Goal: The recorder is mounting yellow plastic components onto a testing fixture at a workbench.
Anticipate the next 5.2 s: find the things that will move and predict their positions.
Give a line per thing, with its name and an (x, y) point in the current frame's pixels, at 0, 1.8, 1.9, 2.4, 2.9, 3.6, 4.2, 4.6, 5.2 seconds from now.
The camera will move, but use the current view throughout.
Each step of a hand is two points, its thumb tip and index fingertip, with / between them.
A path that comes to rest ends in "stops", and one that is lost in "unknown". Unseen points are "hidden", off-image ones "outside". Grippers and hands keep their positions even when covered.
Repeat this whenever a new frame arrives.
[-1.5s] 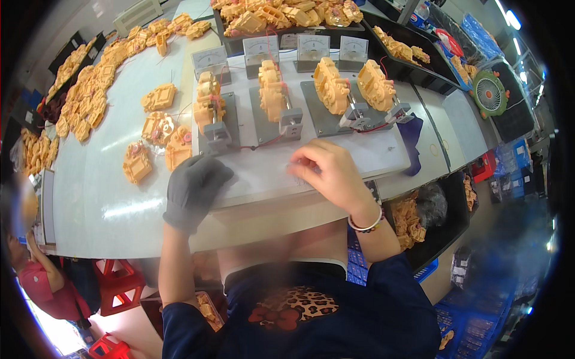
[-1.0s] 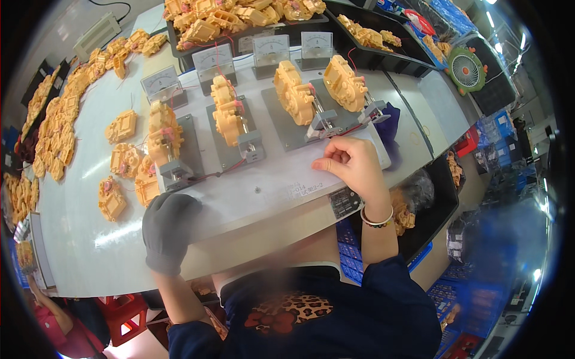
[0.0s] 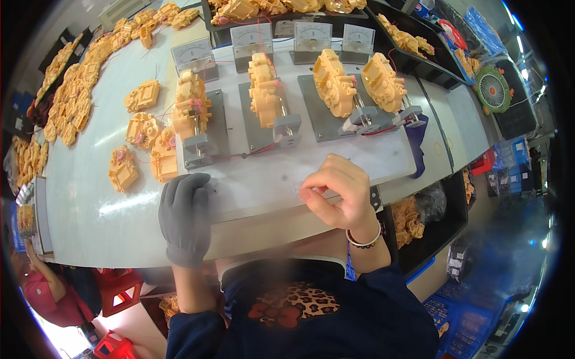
yellow plastic gearbox: (190, 105) (190, 105) (190, 105) (190, 105) (190, 105) (190, 105) (428, 133) hidden hidden
right hand: (301, 191)/(307, 188) (395, 151)/(397, 151) (398, 158)/(400, 155) (309, 172)/(310, 164) (304, 174)/(309, 168) (263, 197)/(263, 173) (199, 198)/(197, 150) (309, 194)/(321, 167) (282, 183)/(288, 176)

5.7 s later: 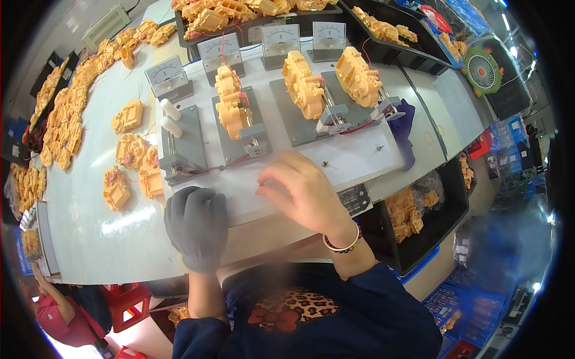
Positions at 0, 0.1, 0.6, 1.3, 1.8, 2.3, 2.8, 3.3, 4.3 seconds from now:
left hand: (214, 198)/(210, 197) (215, 199)/(210, 199) (210, 199)/(207, 197) (210, 140)/(202, 118) (242, 96)/(232, 90) (183, 214)/(178, 189) (188, 204)/(185, 184) (185, 205)/(187, 189) (183, 163)/(176, 134)
right hand: (263, 189)/(268, 181) (262, 187)/(267, 177) (263, 190)/(268, 176) (246, 195)/(249, 143) (243, 169)/(246, 145) (236, 188)/(246, 178) (248, 195)/(255, 187) (243, 188)/(251, 181) (252, 191)/(262, 145)

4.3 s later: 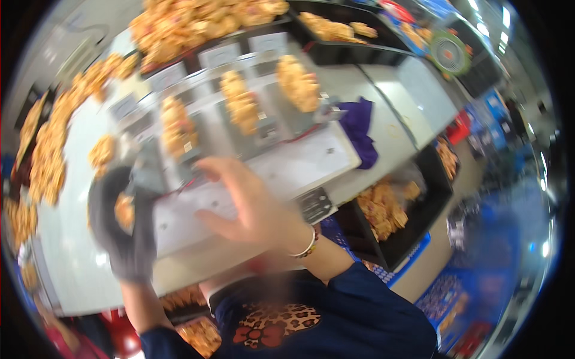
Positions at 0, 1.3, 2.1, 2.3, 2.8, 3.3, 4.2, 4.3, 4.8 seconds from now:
left hand: (142, 191)/(134, 166) (177, 219)/(172, 220) (172, 227)/(167, 222) (172, 227)/(168, 223) (172, 227)/(167, 223) (160, 218)/(159, 210) (173, 307)/(170, 304) (183, 314)/(183, 311) (172, 225)/(165, 215)
right hand: (207, 209)/(209, 167) (285, 175)/(283, 170) (281, 179)/(283, 171) (279, 178)/(282, 169) (278, 176)/(281, 164) (275, 170)/(288, 137) (332, 150)/(336, 144) (333, 147)/(337, 144) (335, 150)/(342, 155)

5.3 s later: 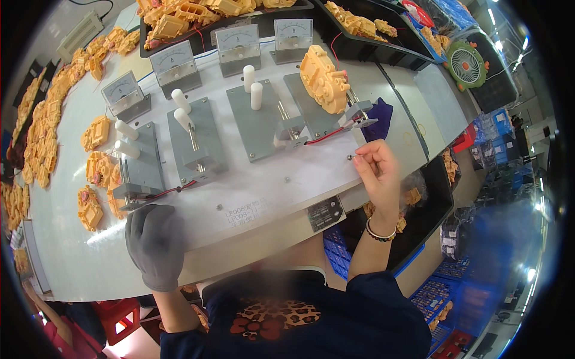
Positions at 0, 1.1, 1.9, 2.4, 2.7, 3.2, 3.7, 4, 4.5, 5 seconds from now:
yellow plastic gearbox: (324, 79) (324, 79) (324, 79) (324, 79) (324, 79) (324, 79) (324, 79) (327, 78) (140, 328) hidden
left hand: (174, 223)/(167, 213) (176, 222)/(167, 213) (176, 222)/(168, 212) (177, 223)/(168, 213) (177, 223)/(168, 213) (179, 223)/(172, 217) (175, 223)/(169, 213) (347, 93)/(341, 82) (146, 350)/(141, 337) (117, 328)/(111, 324)
right hand: (354, 156)/(358, 155) (352, 155)/(353, 152) (355, 160)/(359, 150) (352, 157)/(358, 151) (352, 154)/(358, 150) (352, 153)/(355, 151) (348, 155)/(356, 144) (342, 135)/(359, 116) (393, 140)/(414, 119) (259, 218)/(255, 192)

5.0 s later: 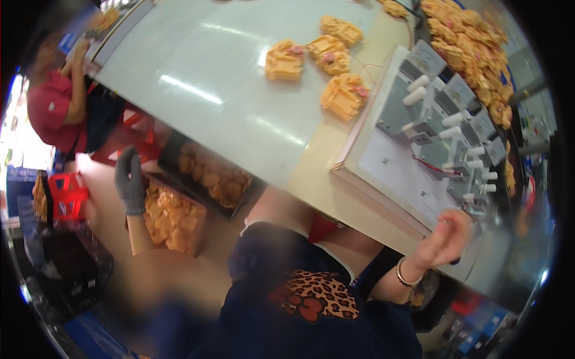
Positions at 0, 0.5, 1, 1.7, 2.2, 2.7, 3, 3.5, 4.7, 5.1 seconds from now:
yellow plastic gearbox: (285, 61) (269, 49) (327, 91) (406, 15) (412, 57) (420, 93) (425, 101) stops
yellow plastic gearbox: (344, 96) (344, 96) (344, 96) (344, 96) (344, 96) (344, 96) (344, 96) (327, 106) (497, 131) (458, 141)
left hand: (140, 161)/(136, 151) (275, 58)/(270, 49) (297, 76)/(329, 90) outside/(411, 1) (421, 14)/(416, 35) (436, 83)/(427, 89) (401, 50)/(407, 43) (311, 120)/(326, 86) (461, 109)/(474, 104) (431, 96)/(453, 114)
right hand: (441, 223)/(454, 210) (413, 248)/(424, 240) (393, 168)/(423, 138) (381, 182)/(407, 149) (380, 184)/(407, 149) (376, 184)/(401, 143) (386, 190)/(422, 154) (428, 187)/(453, 170) (416, 204)/(441, 182) (417, 204)/(445, 177)

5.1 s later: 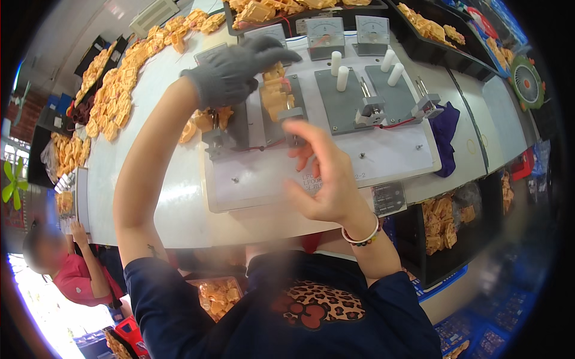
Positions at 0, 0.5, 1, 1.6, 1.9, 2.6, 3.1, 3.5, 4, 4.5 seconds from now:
yellow plastic gearbox: (188, 131) (171, 130) (163, 165) (339, 52) (351, 90) (344, 76) stops
yellow plastic gearbox: (177, 97) (177, 97) (177, 97) (177, 97) (177, 97) (167, 88) (210, 76) (397, 52) (398, 62) (400, 72)
left hand: (244, 79)/(278, 64) (175, 139)/(168, 123) (137, 171)/(146, 150) (330, 64)/(349, 52) (330, 80)/(362, 72) (169, 91)/(173, 85) (210, 69)/(208, 29) (416, 47)/(400, 34) (401, 88)/(413, 68) (246, 173)/(241, 186)
right hand: (298, 183)/(297, 136) (404, 186)/(415, 159) (370, 149)/(380, 119) (367, 160)/(371, 131) (371, 162)/(377, 134) (439, 160)/(455, 137) (424, 137)/(436, 121) (420, 136)/(432, 120) (418, 141)/(428, 125) (401, 155)/(405, 151)

